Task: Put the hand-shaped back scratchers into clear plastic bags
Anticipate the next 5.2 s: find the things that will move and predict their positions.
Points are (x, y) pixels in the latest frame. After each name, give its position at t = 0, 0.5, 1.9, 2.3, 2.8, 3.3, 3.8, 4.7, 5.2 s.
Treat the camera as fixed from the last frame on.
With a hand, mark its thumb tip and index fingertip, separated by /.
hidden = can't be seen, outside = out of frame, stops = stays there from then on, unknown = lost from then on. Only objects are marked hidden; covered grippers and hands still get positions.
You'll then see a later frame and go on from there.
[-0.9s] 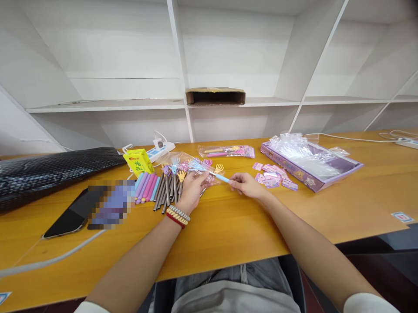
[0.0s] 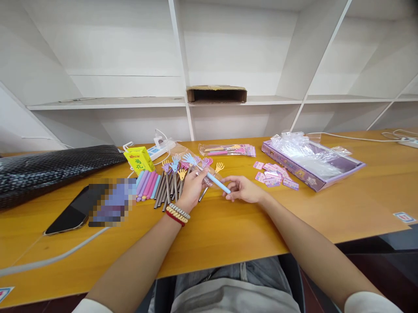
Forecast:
blue hand-shaped back scratcher: (207, 174) (216, 170) (221, 178) (219, 176) (224, 175) (223, 176) (224, 176) (225, 177) (234, 177)
clear plastic bag: (189, 159) (211, 161) (220, 175) (218, 174) (223, 174) (222, 174) (223, 175) (224, 177) (235, 174)
left hand: (209, 169)/(209, 172) (226, 186)/(226, 187) (227, 187)/(225, 193) (224, 183)/(225, 190) (224, 186)/(225, 178) (225, 186)/(223, 186) (223, 189)/(217, 177) (227, 190)/(223, 181) (228, 193)/(228, 182)
right hand: (228, 200)/(221, 184) (222, 204)/(220, 192) (225, 201)/(223, 187) (223, 198)/(222, 195) (225, 186)/(229, 191) (228, 189)/(230, 186) (226, 186)/(229, 175) (225, 192)/(224, 183) (244, 161)/(252, 160)

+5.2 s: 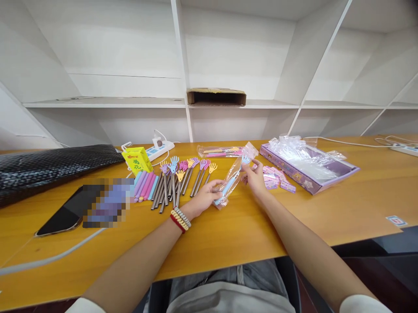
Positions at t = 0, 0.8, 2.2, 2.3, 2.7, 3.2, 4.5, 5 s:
pink paper label: hidden hidden hidden hidden (272, 168) (272, 162) (258, 163) (263, 163)
right hand: (243, 164)/(251, 162) (250, 177)/(248, 172) (265, 180)/(271, 177) (266, 178)/(272, 175) (270, 171)/(269, 168) (271, 164)/(273, 165) (257, 165)/(261, 167) (261, 164)/(268, 163)

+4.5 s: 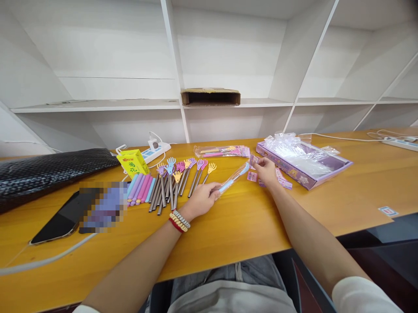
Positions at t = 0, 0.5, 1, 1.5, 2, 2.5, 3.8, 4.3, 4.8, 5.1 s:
blue hand-shaped back scratcher: (233, 179) (232, 179) (224, 173) (224, 174) (222, 173) (223, 173) (223, 174) (224, 174) (228, 175) (233, 184)
clear plastic bag: (233, 177) (232, 177) (226, 171) (226, 171) (225, 170) (225, 171) (226, 171) (228, 171) (231, 173) (234, 180)
pink paper label: (255, 161) (260, 161) (258, 161) (255, 163) (255, 162) (255, 164) (249, 167) (252, 166) (256, 163) (257, 159)
left hand: (220, 193)/(225, 188) (218, 189)/(220, 184) (206, 174)/(205, 174) (206, 174)/(204, 174) (204, 173)/(203, 172) (204, 173)/(203, 172) (204, 173)/(203, 172) (204, 173)/(204, 173) (211, 177)/(209, 177) (222, 193)/(215, 193)
right hand: (253, 163)/(257, 165) (257, 162)/(264, 161) (256, 163)/(263, 159) (253, 166)/(261, 161) (253, 168)/(254, 160) (254, 165)/(255, 163) (253, 169)/(255, 163) (249, 167)/(249, 165) (253, 165)/(254, 164) (255, 161)/(255, 160)

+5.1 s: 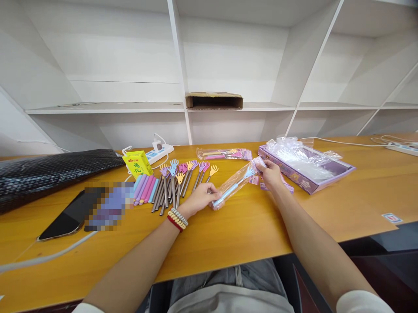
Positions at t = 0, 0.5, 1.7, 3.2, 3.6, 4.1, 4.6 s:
blue hand-shaped back scratcher: (234, 186) (228, 185) (229, 193) stops
clear plastic bag: (236, 183) (230, 180) (228, 189) stops
pink paper label: (259, 163) (246, 160) (236, 168) stops
left hand: (224, 195)/(217, 195) (221, 191)/(215, 192) (224, 200)/(223, 195) (223, 199)/(224, 197) (223, 199)/(222, 202) (222, 202)/(223, 204) (222, 201)/(225, 200)
right hand: (256, 164)/(257, 163) (243, 170)/(249, 158) (229, 197)/(225, 183) (228, 194)/(227, 172) (228, 196)/(225, 179) stops

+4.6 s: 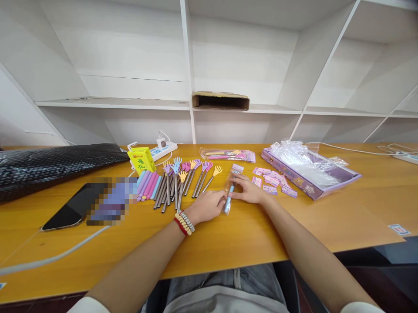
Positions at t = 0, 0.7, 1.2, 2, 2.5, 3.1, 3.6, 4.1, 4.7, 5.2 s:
blue hand-shaped back scratcher: (231, 192) (230, 191) (231, 190) (231, 190) (228, 183) (232, 179) (228, 169) (229, 152) stops
clear plastic bag: (230, 189) (230, 188) (230, 188) (230, 187) (230, 180) (234, 176) (231, 166) (231, 151) stops
pink paper label: (238, 168) (238, 168) (238, 168) (237, 167) (239, 164) (261, 164) (259, 163) (251, 150) (245, 154) (245, 153)
left hand: (224, 201)/(227, 201) (223, 201)/(226, 201) (224, 201)/(225, 203) (224, 201)/(224, 204) (222, 192)/(227, 190) (213, 183)/(214, 183) (204, 166)/(202, 168) (210, 146)/(209, 144) (210, 151)/(209, 149) (211, 146)/(212, 144)
right hand: (230, 196)/(229, 180) (231, 194)/(229, 180) (233, 187)/(233, 183) (236, 187)/(233, 185) (243, 177)/(243, 169) (260, 166)/(261, 166) (256, 164)/(256, 166) (252, 151)/(253, 151) (245, 154)/(245, 151) (247, 149)/(246, 151)

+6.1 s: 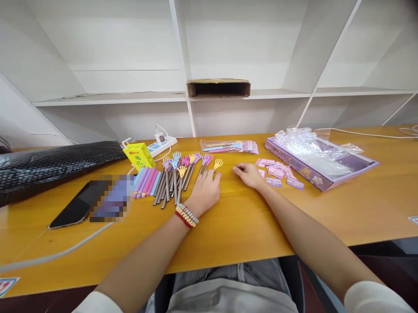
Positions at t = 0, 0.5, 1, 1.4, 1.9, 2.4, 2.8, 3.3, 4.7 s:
yellow hand-shaped back scratcher: (188, 170) (188, 170) (188, 170) (188, 170) (188, 170) (188, 170) (188, 170) (192, 168) (221, 177)
left hand: (219, 186)/(222, 176) (229, 196)/(229, 185) (229, 196)/(229, 186) (225, 189)/(223, 185) (209, 180)/(204, 177) (210, 182)/(206, 179) (210, 178)/(204, 177) (191, 175)/(188, 174) (218, 185)/(215, 183)
right hand: (235, 169)/(233, 172) (233, 175)/(233, 175) (233, 178)/(232, 177) (234, 178)/(233, 178) (233, 178)/(232, 177) (234, 178)/(232, 177) (233, 179)/(232, 177) (233, 178)/(232, 177) (230, 174)/(231, 178)

